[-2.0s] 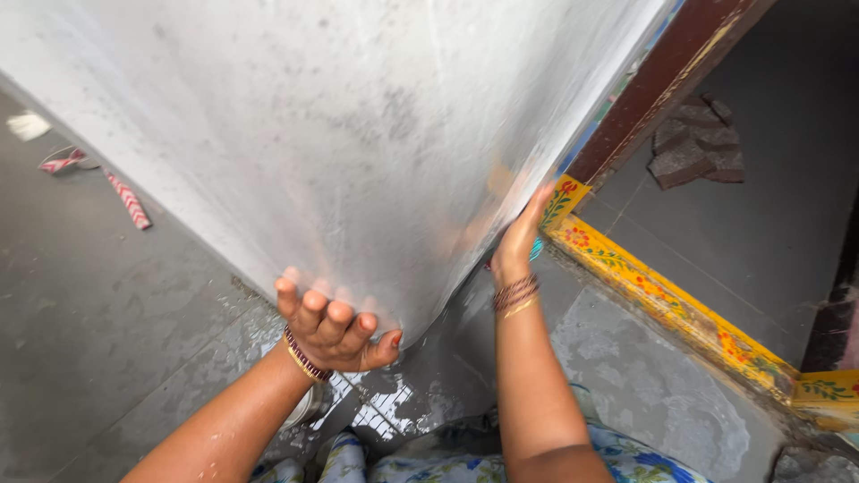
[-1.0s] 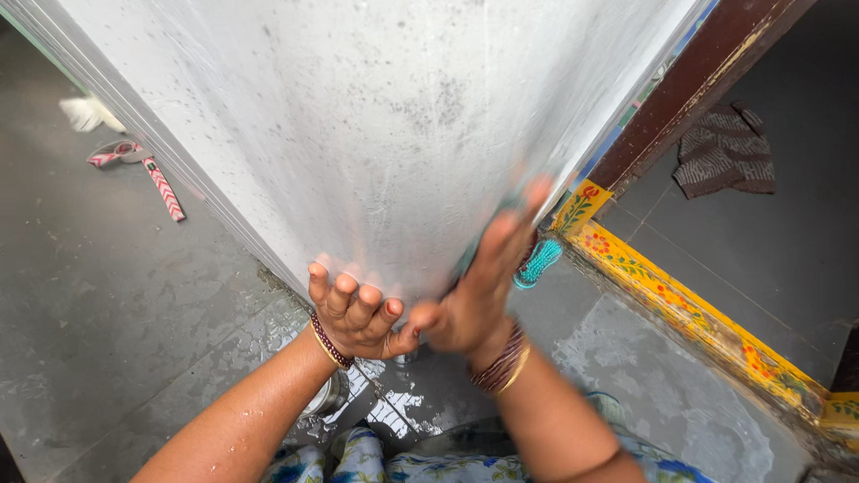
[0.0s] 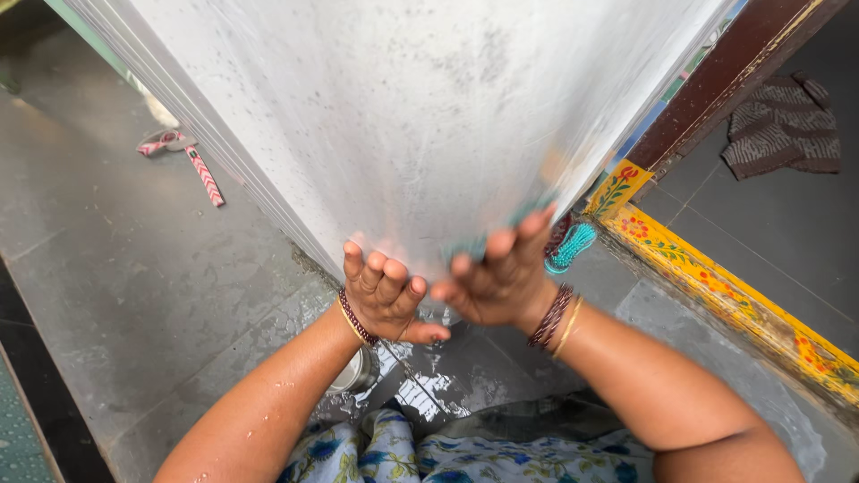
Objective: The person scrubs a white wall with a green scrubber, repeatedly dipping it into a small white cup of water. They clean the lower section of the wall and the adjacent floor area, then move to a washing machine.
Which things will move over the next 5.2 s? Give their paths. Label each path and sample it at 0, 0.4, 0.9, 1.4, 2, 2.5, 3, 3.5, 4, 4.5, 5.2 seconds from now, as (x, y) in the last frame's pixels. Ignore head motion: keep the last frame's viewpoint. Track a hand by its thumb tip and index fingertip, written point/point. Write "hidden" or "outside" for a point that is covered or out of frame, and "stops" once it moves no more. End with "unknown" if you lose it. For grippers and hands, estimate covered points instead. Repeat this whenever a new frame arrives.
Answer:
green scrubber pad: (489, 237) (473, 306) (565, 155) (569, 173) hidden hidden hidden hidden hidden (541, 197) (537, 196)
left hand: (446, 335)/(416, 279) (446, 305)/(416, 273) (443, 302)/(412, 276) (442, 306)/(412, 279) (445, 302)/(414, 273) (449, 305)/(419, 277) (453, 300)/(424, 272) (451, 298)/(426, 266) (452, 300)/(428, 274) (447, 294)/(471, 278) (478, 290)/(498, 259)
right hand: (442, 289)/(459, 259) (466, 329)/(447, 325) (535, 223)/(587, 137) (557, 203)/(614, 137) (569, 210)/(555, 196) (634, 140)/(669, 103) (532, 247)/(547, 233) (556, 219)/(574, 206) (562, 222)/(581, 201) (527, 265)/(565, 187) (532, 250)/(558, 188)

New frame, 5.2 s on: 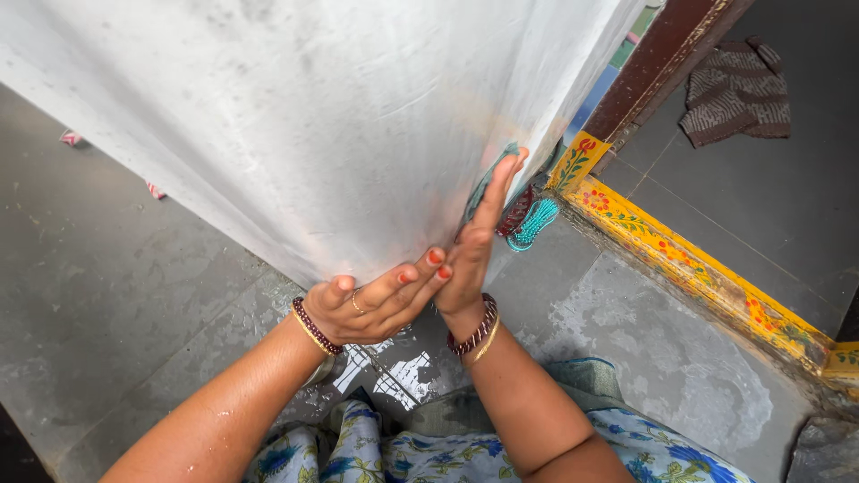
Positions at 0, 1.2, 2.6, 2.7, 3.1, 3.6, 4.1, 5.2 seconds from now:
green scrubber pad: (483, 185) (481, 236) (480, 238) (486, 232) (512, 203) (560, 150) hidden (485, 246)
left hand: (425, 296)/(444, 261) (427, 277)/(441, 248) (432, 292)/(442, 266) (432, 292)/(442, 265) (434, 288)/(439, 270) (434, 289)/(440, 269) (444, 281)/(441, 272) (469, 260)/(477, 212)
right hand: (481, 248)/(506, 173) (502, 213)/(482, 202) (504, 218)/(480, 215) (516, 205)/(489, 195) (500, 213)/(514, 200) (523, 185)/(552, 163) (539, 200)/(533, 182) (508, 223)/(501, 213)

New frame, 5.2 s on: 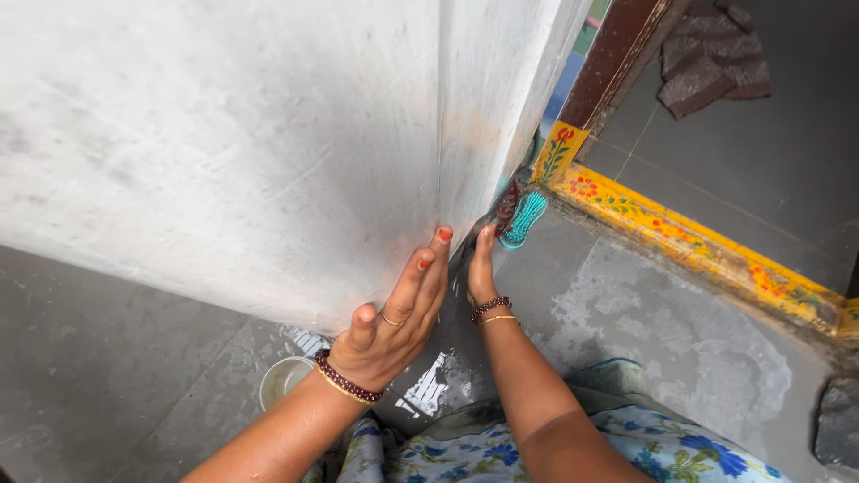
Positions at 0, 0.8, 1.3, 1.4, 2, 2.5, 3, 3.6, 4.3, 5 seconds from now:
green scrubber pad: (472, 247) (459, 260) (451, 268) (460, 265) (440, 284) (436, 279) (492, 276) hidden hidden hidden
small white cup: (289, 385) (289, 385) (289, 385) (289, 385) (283, 387) (368, 373) (485, 286) (489, 265) (526, 300) (526, 300)
left hand: (434, 278)/(435, 227) (431, 278)/(433, 232) (429, 275)/(429, 232) (431, 298)/(433, 255) (333, 372)/(316, 370) (371, 403)/(373, 399) (473, 312)/(470, 308) (449, 318)/(455, 277) (433, 315)/(443, 269) (435, 316)/(425, 284)
right hand: (492, 221)/(487, 210) (485, 222)/(468, 204) (468, 250)/(443, 240) (475, 244)/(445, 242) (455, 268)/(462, 255) (436, 274)/(441, 267) (497, 261)/(488, 263) (478, 277)/(483, 273) (519, 292)/(524, 296) (511, 261)/(516, 280)

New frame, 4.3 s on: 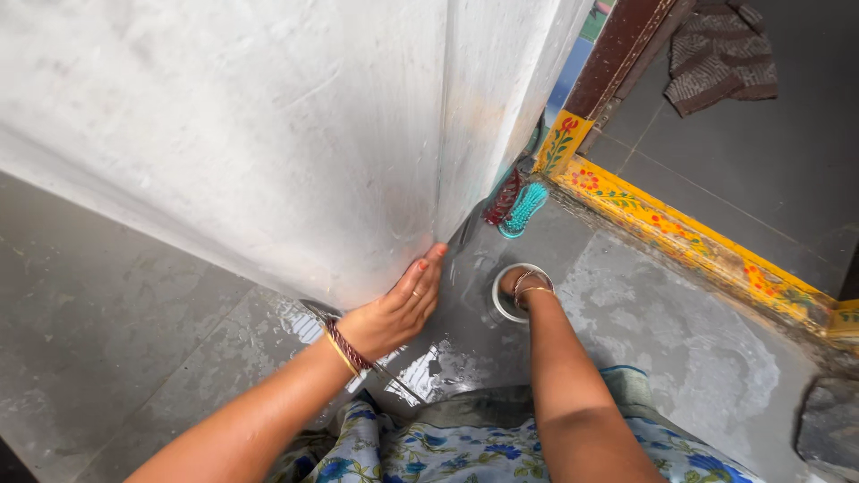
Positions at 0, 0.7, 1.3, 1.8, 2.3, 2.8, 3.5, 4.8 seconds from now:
left hand: (424, 306)/(435, 260) (426, 307)/(417, 275) (429, 311)/(424, 275) (437, 306)/(428, 277) (439, 306)/(428, 276) (439, 305)/(435, 272) (454, 317)/(464, 298) (440, 306)/(434, 272)
right hand: (508, 289)/(514, 294) (502, 258)/(506, 277) (485, 202)/(496, 186) (511, 162)/(545, 113) (567, 121)/(575, 77) (511, 189)/(485, 176) (515, 163)/(518, 152) (431, 215)/(505, 47)

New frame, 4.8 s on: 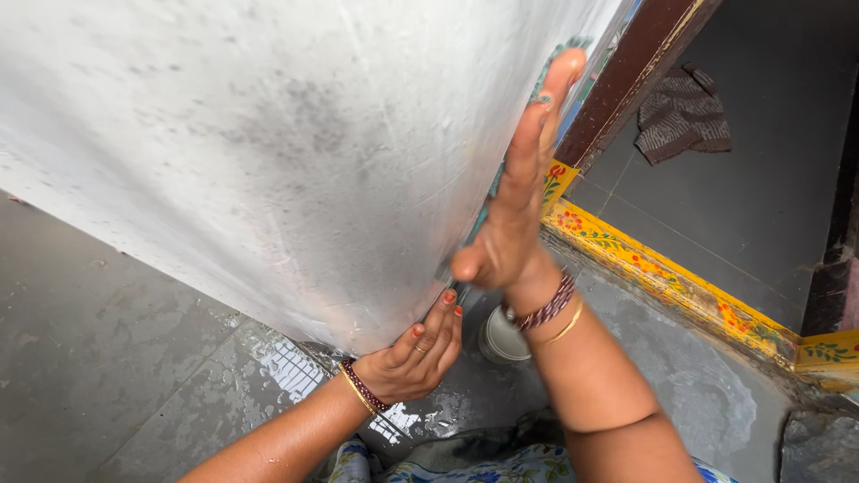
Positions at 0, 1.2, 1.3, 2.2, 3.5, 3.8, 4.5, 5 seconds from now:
green scrubber pad: (507, 168) hidden hidden hidden (465, 261) (477, 257) (497, 249) (492, 237)
left hand: (455, 343)/(449, 309) (454, 331)/(449, 306) (453, 334)/(448, 308) (460, 338)/(444, 316) (431, 351)/(454, 334) (430, 350)/(449, 317) (437, 327)/(453, 299) (431, 326)/(443, 286)

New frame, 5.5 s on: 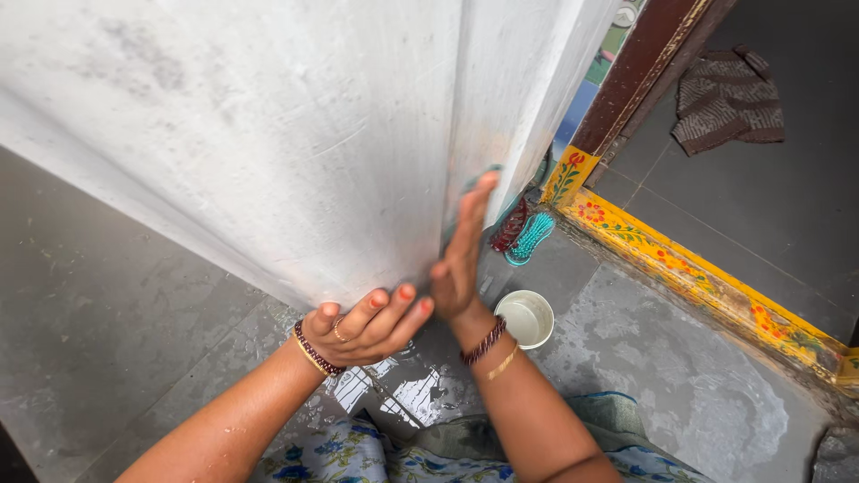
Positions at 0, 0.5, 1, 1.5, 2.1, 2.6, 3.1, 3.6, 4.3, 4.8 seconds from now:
green scrubber pad: (464, 204) (450, 241) (453, 201) (421, 195) (433, 297) (423, 289) (430, 260) (421, 264) (448, 259) (458, 236)
left hand: (417, 312)/(427, 294) (416, 374)/(423, 347) (410, 378)/(420, 364) (412, 391)/(418, 370) (417, 376)/(426, 365) (415, 367)/(416, 377) (416, 358)/(419, 371) (417, 359)/(422, 377) (415, 340)/(426, 350) (423, 307)/(429, 278)
right hand: (454, 260)/(485, 187) (397, 312)/(432, 257) (414, 275)/(455, 213) (407, 268)/(381, 232) (411, 336)/(400, 328) (401, 319)/(388, 305) (397, 318)/(396, 291) (397, 321)/(391, 291) (417, 299)/(463, 224) (445, 267)/(486, 197)

